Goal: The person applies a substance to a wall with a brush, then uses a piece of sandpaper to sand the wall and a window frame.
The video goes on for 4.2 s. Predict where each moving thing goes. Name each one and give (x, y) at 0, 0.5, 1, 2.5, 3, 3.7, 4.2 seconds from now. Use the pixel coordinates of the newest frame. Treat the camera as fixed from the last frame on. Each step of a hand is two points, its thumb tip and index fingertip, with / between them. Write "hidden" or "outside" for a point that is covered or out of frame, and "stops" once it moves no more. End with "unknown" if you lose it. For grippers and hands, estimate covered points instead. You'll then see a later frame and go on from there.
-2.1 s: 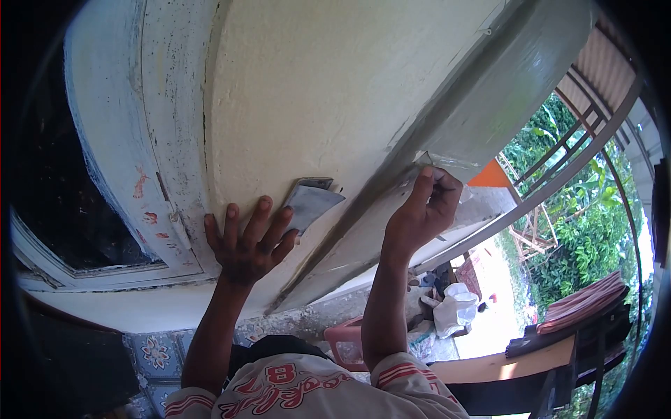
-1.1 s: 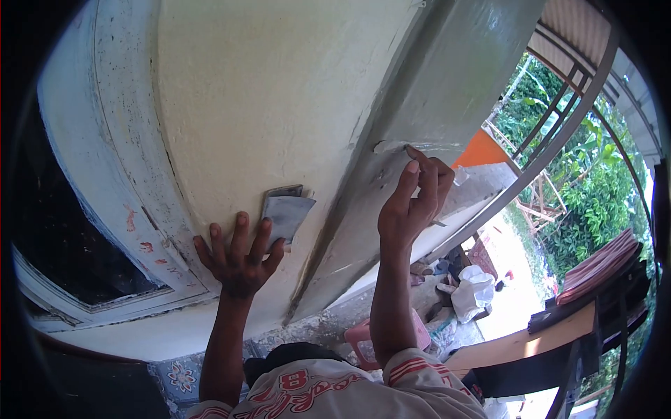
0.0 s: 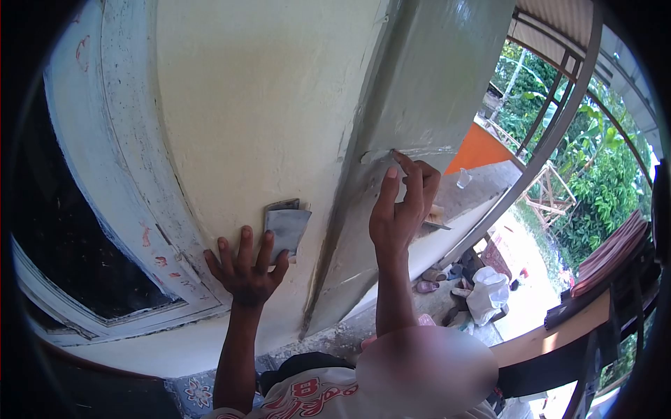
folded grey sandpaper: (285, 226) (281, 228) (287, 236) (284, 239) (273, 297) (273, 288) (273, 281)
left hand: (284, 253)/(270, 232) (284, 253)/(269, 232) (276, 259)/(261, 237) (210, 264)/(208, 232) (230, 255)/(234, 228) (232, 266)/(243, 250) (228, 270)/(241, 255)
right hand: (395, 170)/(399, 155) (294, 255)/(314, 238) (295, 245)/(311, 232) (262, 249)/(285, 231) (267, 298)/(284, 288) (269, 292)/(280, 296) (260, 290)/(271, 280)

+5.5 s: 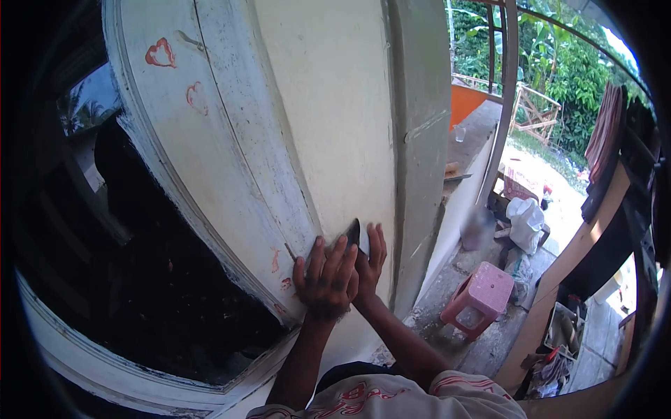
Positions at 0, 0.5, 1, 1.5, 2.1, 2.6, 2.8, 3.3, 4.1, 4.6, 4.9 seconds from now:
folded grey sandpaper: (356, 238) (341, 203) (335, 187) (339, 205) (329, 192) (313, 135) (325, 203) (327, 218) (373, 211) (362, 220) (361, 220)
left hand: (351, 264)/(351, 247) (329, 244)/(320, 217) (318, 256)/(309, 236) (314, 274)/(307, 254) (309, 259)/(290, 240) (303, 262)/(289, 242) (302, 262)/(289, 242) (304, 263)/(292, 243) (311, 231)/(265, 213) (219, 82)/(183, 14) unknown
right hand: (342, 256)/(350, 241) (335, 222)/(340, 202) (344, 201)/(337, 180) (354, 213)/(347, 200) (348, 201)/(352, 203) (335, 151)/(341, 157) (338, 208)/(344, 215) (346, 217)/(343, 220) (383, 217)/(375, 202) (370, 223)/(362, 211) (367, 223)/(360, 212)

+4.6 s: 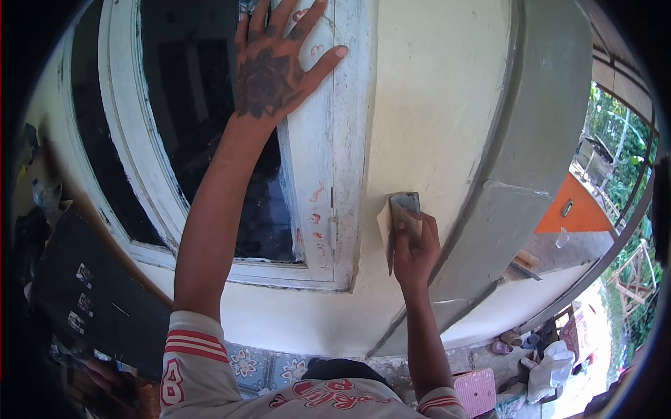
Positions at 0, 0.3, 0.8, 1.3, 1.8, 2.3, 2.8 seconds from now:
folded grey sandpaper: (401, 218) (401, 218) (403, 219) (404, 230) (410, 234) (408, 237) (416, 262)
right hand: (404, 225)/(406, 211) (404, 225)/(405, 212) (404, 224)/(407, 217) (404, 235)/(407, 230) (408, 239)/(413, 233) (410, 245)/(415, 235) (417, 266)/(419, 259)

